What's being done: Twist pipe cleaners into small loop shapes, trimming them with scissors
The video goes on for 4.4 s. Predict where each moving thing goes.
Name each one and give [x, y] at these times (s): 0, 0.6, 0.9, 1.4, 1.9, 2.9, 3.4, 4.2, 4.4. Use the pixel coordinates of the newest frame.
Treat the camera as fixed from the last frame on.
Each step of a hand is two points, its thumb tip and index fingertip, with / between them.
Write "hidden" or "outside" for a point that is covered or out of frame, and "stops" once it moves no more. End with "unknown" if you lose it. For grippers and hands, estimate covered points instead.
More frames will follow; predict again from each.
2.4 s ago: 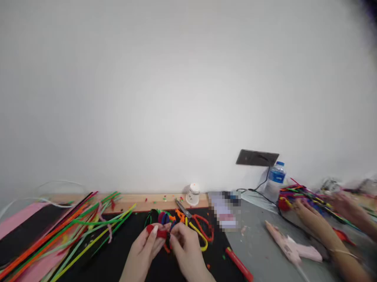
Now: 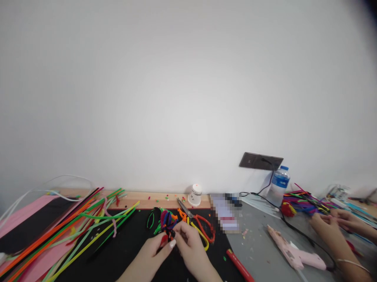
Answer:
red pipe cleaner bundle: [166, 237] [130, 217] [117, 209] [125, 218] [154, 230] [151, 219] [152, 221] [164, 233] hidden
green pipe cleaner: [102, 218] [102, 218] [119, 217] [144, 217] [167, 222] [163, 231] [165, 232] [165, 229] [160, 231]
wavy pink pipe cleaner: [110, 216] [110, 216] [123, 210] [151, 232] [130, 235] stops
right hand: [174, 234]/[174, 241] [179, 228]/[176, 241] [179, 228]/[176, 240] [180, 228]/[176, 232] [169, 240]/[167, 235] [170, 243]/[167, 242] [170, 243]/[167, 242] [170, 239]/[170, 238] [168, 241]/[172, 237]

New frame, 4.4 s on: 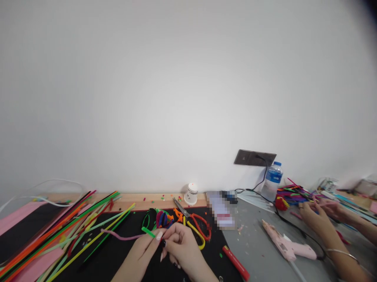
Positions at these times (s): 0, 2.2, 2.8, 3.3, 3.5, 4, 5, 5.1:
green pipe cleaner: [151, 233] [168, 241] [170, 232] [171, 230] [169, 228] [168, 226] stops
right hand: [163, 242]/[167, 238] [172, 226]/[173, 233] [181, 217]/[183, 227] [181, 218]/[183, 227] [180, 218]/[182, 227] [180, 222]/[180, 228] stops

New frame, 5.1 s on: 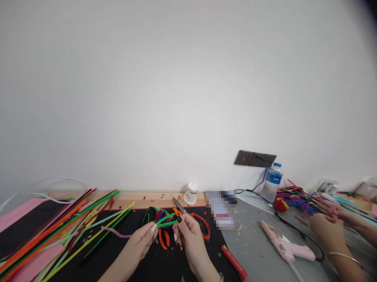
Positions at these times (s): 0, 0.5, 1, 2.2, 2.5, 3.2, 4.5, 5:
green pipe cleaner: [166, 222] [171, 233] [171, 237] [169, 237] [169, 236] [168, 230] [169, 241] [171, 241]
left hand: [158, 225]/[154, 237] [161, 232]/[155, 247] [161, 233]/[155, 248] [159, 235]/[158, 249] [160, 236]/[160, 247] [163, 240]/[161, 252] [163, 236]/[161, 246] [163, 239]/[163, 249]
right hand: [179, 217]/[179, 228] [169, 234]/[163, 230] [167, 235]/[161, 233] [166, 239]/[161, 243] [168, 238]/[164, 245] [165, 241]/[160, 252] [167, 239]/[164, 236] [165, 241]/[162, 238]

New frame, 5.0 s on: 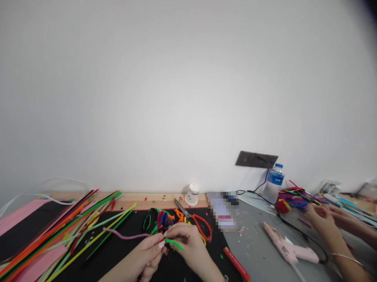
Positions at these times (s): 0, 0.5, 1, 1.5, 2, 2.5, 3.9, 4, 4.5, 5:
red pipe cleaner bundle: hidden [161, 248] [162, 247] [161, 249] [163, 238] [155, 254] [165, 242] [165, 243] [163, 246] [161, 245]
green pipe cleaner: [173, 243] [172, 242] [172, 242] [170, 232] [168, 232] [166, 228] [155, 229] stops
left hand: [166, 241]/[165, 251] [165, 247]/[166, 257] [167, 247]/[166, 258] [172, 247]/[165, 261] [168, 237]/[164, 255] [167, 234]/[168, 235] [162, 230]/[160, 233] [163, 231]/[161, 234] [162, 231]/[159, 242] [161, 228]/[155, 239]
right hand: [167, 243]/[165, 240] [169, 247]/[168, 248] [167, 247]/[167, 251] [171, 247]/[177, 252] [175, 227]/[176, 235] [163, 251]/[168, 243] [172, 238]/[170, 236] [174, 236]/[172, 237] [170, 243]/[169, 245] [174, 241]/[171, 250]

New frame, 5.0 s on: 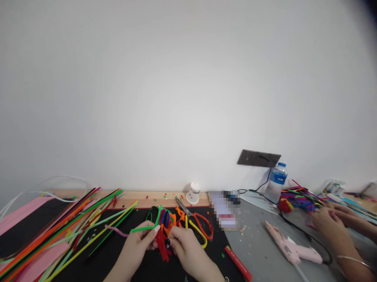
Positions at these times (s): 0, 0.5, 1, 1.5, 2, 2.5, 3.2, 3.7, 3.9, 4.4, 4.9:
red pipe cleaner bundle: [162, 243] [162, 239] [164, 234] [166, 234] [166, 237] [167, 234] [168, 234] [168, 235] [165, 231] stops
left hand: [162, 226]/[156, 238] [161, 224]/[155, 235] [159, 224]/[155, 235] [162, 226]/[158, 235] [162, 227]/[154, 242] [162, 226]/[156, 240] [162, 225]/[157, 242] [162, 228]/[151, 247] [159, 226]/[149, 243] stops
right hand: [175, 239]/[172, 248] [173, 238]/[168, 247] [169, 241]/[168, 243] [176, 232]/[174, 240] [177, 232]/[180, 239] [171, 235]/[171, 237] [174, 233]/[172, 237] [173, 228]/[176, 236] [170, 231]/[174, 237] [170, 230]/[172, 237] [171, 229]/[175, 231]

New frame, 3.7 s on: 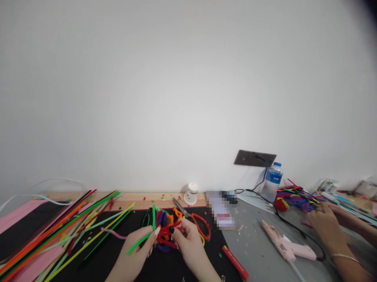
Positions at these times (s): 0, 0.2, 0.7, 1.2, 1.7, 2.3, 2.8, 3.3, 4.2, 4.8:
red pipe cleaner bundle: [166, 236] [162, 232] [164, 231] [163, 231] [160, 226] [159, 225] [166, 235] [164, 232] [160, 232] [164, 237]
green pipe cleaner: [151, 232] [148, 230] [149, 231] [147, 230] [143, 228] [142, 226] [152, 232] [148, 229] [144, 226] [151, 231]
left hand: [159, 229]/[149, 248] [156, 227]/[146, 245] [157, 229]/[147, 246] [156, 228]/[148, 244] [154, 223]/[146, 240] [153, 222]/[147, 233] [159, 230]/[151, 245] [156, 226]/[146, 245] [155, 222]/[149, 242] [159, 228]/[153, 249]
right hand: [170, 228]/[174, 237] [167, 232]/[171, 238] [167, 231]/[169, 238] [169, 230]/[173, 232] [169, 228]/[170, 239] [171, 226]/[172, 230] [179, 223]/[180, 231] [176, 227]/[176, 233] [168, 234]/[174, 232] [167, 235]/[166, 231]

